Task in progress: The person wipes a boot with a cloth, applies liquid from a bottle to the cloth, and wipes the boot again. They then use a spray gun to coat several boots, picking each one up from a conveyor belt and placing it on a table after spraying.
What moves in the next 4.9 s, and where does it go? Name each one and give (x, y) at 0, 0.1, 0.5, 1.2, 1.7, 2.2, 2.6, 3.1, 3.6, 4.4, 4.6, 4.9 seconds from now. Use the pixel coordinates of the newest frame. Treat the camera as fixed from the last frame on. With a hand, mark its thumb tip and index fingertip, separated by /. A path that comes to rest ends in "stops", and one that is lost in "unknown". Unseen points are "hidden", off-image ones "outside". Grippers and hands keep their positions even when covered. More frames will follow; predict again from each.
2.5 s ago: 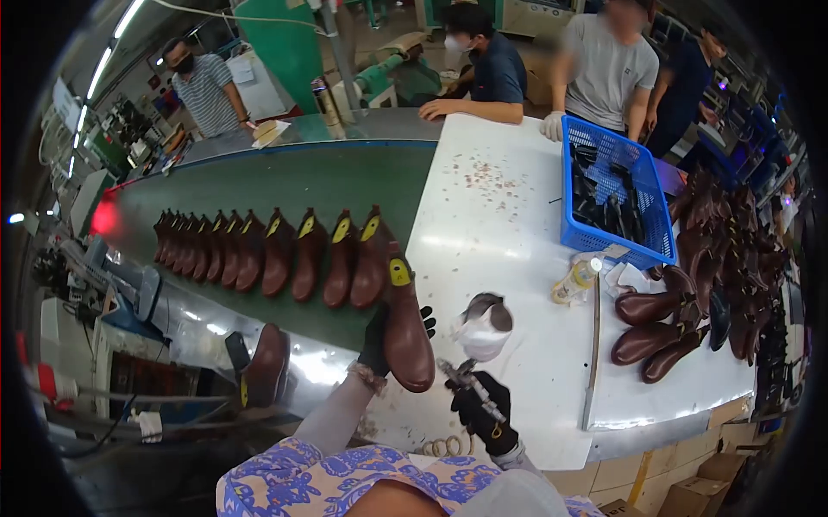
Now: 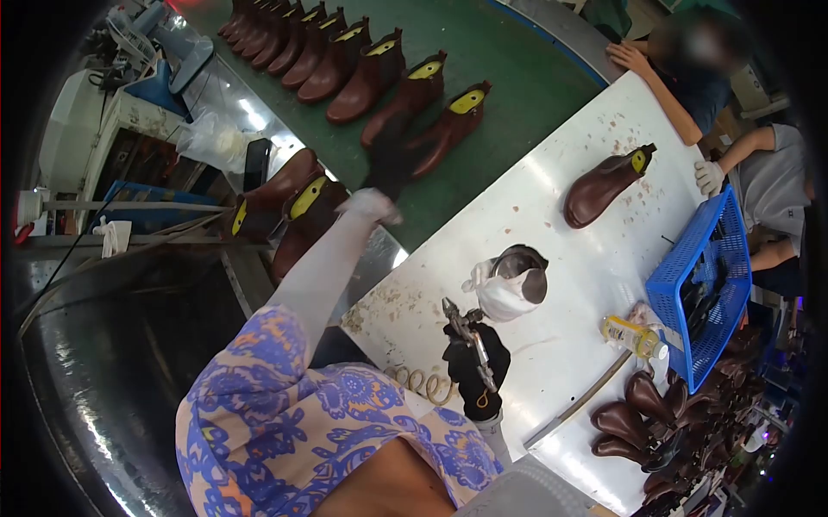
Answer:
spray gun with cloth-wrapped cup: (489, 314) (495, 313) (499, 322) (239, 452) outside outside outside outside (294, 508) (266, 479) (297, 488) outside
brown leather ankle boot: (448, 129) (455, 121) (445, 122) (186, 356) (241, 498) (236, 496) (239, 474) (250, 467) (280, 483) (333, 486) outside outside
left hand: (429, 147)/(407, 114) (441, 180)/(426, 160) (449, 132)/(440, 111) (168, 394)/(159, 375) outside/(226, 513) outside/(225, 511) (244, 501)/(229, 493) (256, 491)/(241, 486) (285, 516)/(272, 504) outside/(313, 516) outside outside
right hand: (452, 347)/(454, 332) (458, 347)/(460, 334) (458, 356)/(461, 341) (270, 475)/(263, 466) outside outside outside outside (343, 508)/(319, 497) (319, 470)/(301, 472) (337, 491)/(319, 479) outside/(358, 510)

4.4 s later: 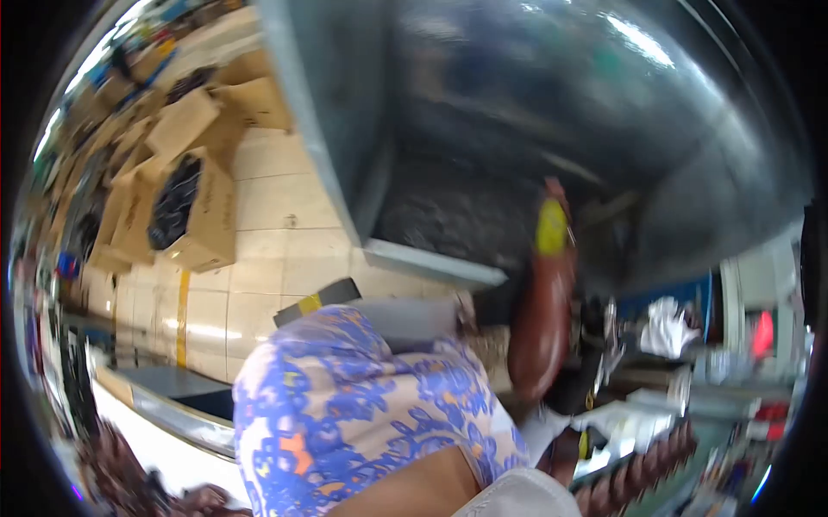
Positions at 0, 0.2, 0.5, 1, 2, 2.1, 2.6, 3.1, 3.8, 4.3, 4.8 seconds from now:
spray gun with cloth-wrapped cup: (637, 336) (624, 365) (601, 358) (614, 367) (608, 356) (600, 352) (619, 352) (623, 346) (611, 339) (632, 344) (614, 409)
brown leather ankle boot: (543, 304) (561, 228) (582, 188) (589, 193) (594, 183) (579, 184) (567, 193) (596, 191) (606, 166) (635, 176) (681, 252)
left hand: (548, 257)/(566, 260) (535, 183)/(557, 184) (556, 135)/(579, 138) (568, 140)/(587, 148) (555, 133)/(585, 142) (554, 132)/(582, 144) (579, 131)/(603, 145) (596, 141)/(612, 151) (602, 109)/(607, 110) (635, 129)/(642, 131) (696, 206)/(714, 221)
right hand: (584, 353)/(592, 331) (583, 367)/(587, 349) (558, 368)/(560, 360) (574, 370)/(570, 365) (566, 360)/(577, 356) (562, 371)/(575, 359) (583, 364)/(595, 361) (590, 368)/(600, 366) (579, 354)/(593, 357) (598, 345)/(611, 348) (576, 392)/(592, 400)

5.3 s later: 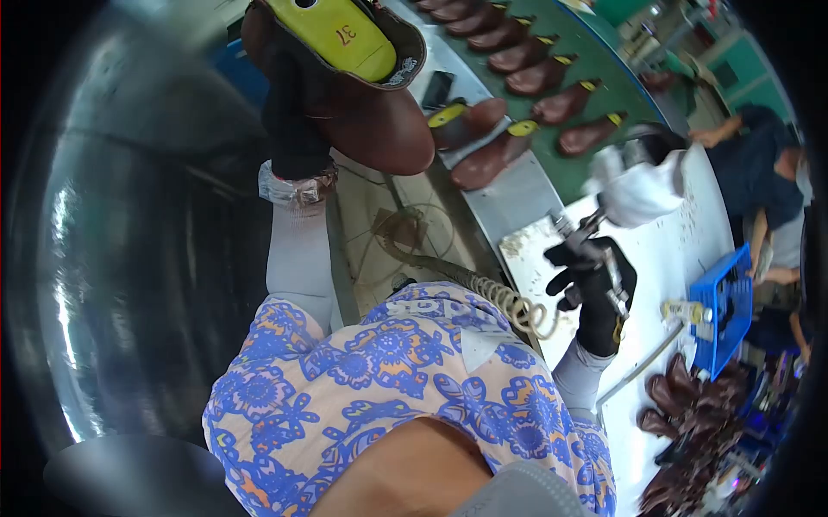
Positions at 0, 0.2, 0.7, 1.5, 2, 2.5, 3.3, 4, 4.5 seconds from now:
spray gun with cloth-wrapped cup: (611, 217) (706, 254) (679, 289) (675, 258) (691, 231) (626, 251) (614, 476) (585, 455) (557, 393)
brown leather ankle boot: (352, 80) (558, 93) (675, 200) (712, 169) (712, 169) hidden hidden hidden hidden
brown leather ankle boot: (589, 134) (589, 134) (589, 134) (589, 134) (591, 122) (350, 218) (335, 470) (317, 451) (386, 477)
left hand: (275, 62)/(295, 33) (514, 20)/(535, 21) (654, 177)/(661, 192) (587, 154)/(577, 146) (582, 111)/(582, 111) (302, 216)/(307, 190) (332, 481)/(299, 467) (308, 467)/(281, 445) (375, 460)/(366, 440)
right hand: (588, 260)/(573, 256) (693, 278)/(668, 265) (672, 293)/(657, 293) (670, 266)/(659, 264) (687, 247)/(671, 245) (618, 321)/(611, 313) (614, 483)/(615, 481) (590, 471)/(592, 462) (560, 430)/(536, 419)

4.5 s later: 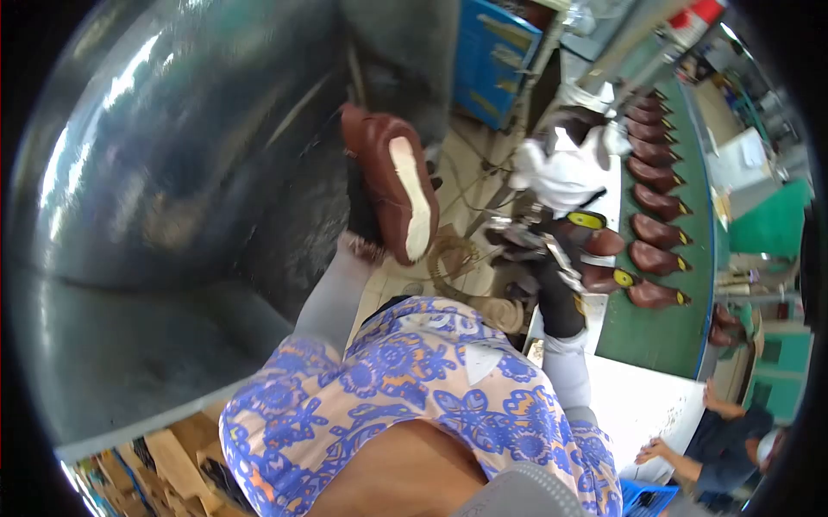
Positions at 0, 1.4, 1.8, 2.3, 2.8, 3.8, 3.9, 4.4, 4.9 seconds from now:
spray gun with cloth-wrapped cup: (554, 207) (565, 258) (542, 239) (531, 252) (500, 231) (528, 164) (527, 170) (502, 226) (481, 204)
brown leather ankle boot: (393, 181) (376, 141) (366, 146) (361, 139) (327, 141) (324, 169) (331, 169) (340, 150) (314, 117)
left hand: (406, 168)/(416, 161) (335, 133)/(349, 122) (320, 140)/(327, 120) (303, 134)/(323, 110) (284, 154)/(308, 116) (315, 152)/(346, 137) (319, 152)/(350, 139) (289, 126)/(321, 105) (264, 108)/(272, 89)
right hand: (522, 259)/(515, 239) (548, 295)/(536, 283) (519, 279)/(516, 277) (523, 279)/(516, 272) (487, 270)/(483, 269) (527, 208)/(521, 215) (522, 216)/(521, 211) (508, 269)/(508, 243) (483, 248)/(492, 233)

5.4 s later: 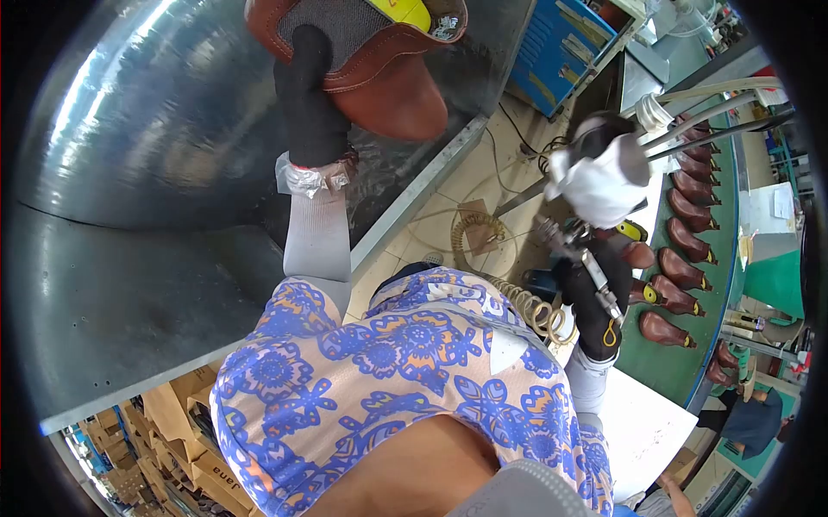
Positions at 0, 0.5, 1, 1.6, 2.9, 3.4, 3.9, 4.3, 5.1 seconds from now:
spray gun with cloth-wrapped cup: (585, 220) (598, 226) (685, 309) (630, 437) (617, 400) (650, 357) (650, 224) (506, 93) (470, 117)
brown leather ankle boot: (369, 62) (391, 60) (518, 87) (650, 296) (663, 349) stops
brown leather ankle boot: (665, 331) (665, 331) (665, 331) (665, 331) (665, 331) (612, 222) (511, 114) (430, 84) (344, 105)
left hand: (289, 37)/(308, 11) (321, 25)/(344, 2) (471, 31)/(484, 15) (658, 253)/(661, 272) (585, 305)/(574, 321) (632, 222)/(631, 222) (494, 110)/(508, 106) (393, 67)/(399, 67) (328, 115)/(335, 107)
right hand: (572, 264)/(579, 252) (562, 288)/(577, 271) (649, 325)/(630, 317) (616, 432)/(602, 419) (608, 396)/(594, 389) (643, 356)/(621, 355) (630, 245)/(616, 243) (510, 117)/(512, 116) (467, 153)/(470, 148)

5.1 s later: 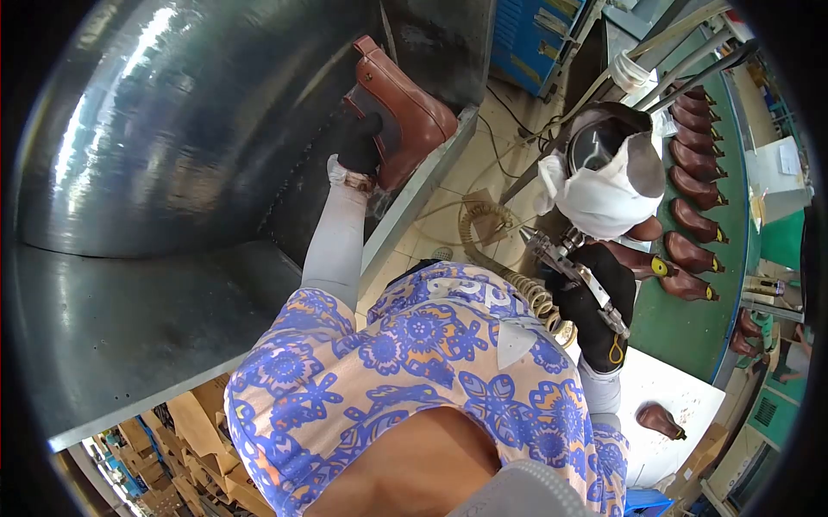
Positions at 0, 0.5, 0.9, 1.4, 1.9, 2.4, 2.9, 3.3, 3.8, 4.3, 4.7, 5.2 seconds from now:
spray gun with cloth-wrapped cup: (585, 227) (571, 273) (565, 322) (597, 244) (598, 210) (649, 261) (562, 291) (568, 301) (613, 275) (586, 273) (620, 241) (572, 290)
brown leather ankle boot: (404, 114) (343, 217) (311, 272) (392, 315) (485, 284) (311, 433) (296, 126) (267, 148) (196, 166) (162, 193) (214, 217) (242, 218)
left hand: (380, 114)/(389, 94) (350, 162)/(362, 132) (336, 174)/(352, 144) (378, 170)/(432, 155) (472, 218)/(500, 221) (352, 201)/(379, 187) (258, 78)/(255, 47) (245, 80)/(233, 46) (183, 129)/(212, 63) (157, 167)/(182, 79) (203, 111)/(226, 54) (210, 98)/(246, 43)
right hand: (564, 288)/(570, 276) (543, 339)/(553, 321) (529, 385)/(542, 362) (528, 299)/(535, 266) (539, 246)/(522, 222) (582, 278)/(581, 262) (518, 337)/(516, 308) (525, 344)/(515, 323) (534, 317)/(529, 295) (525, 319)/(520, 308) (573, 320)/(584, 272) (564, 347)/(572, 303)

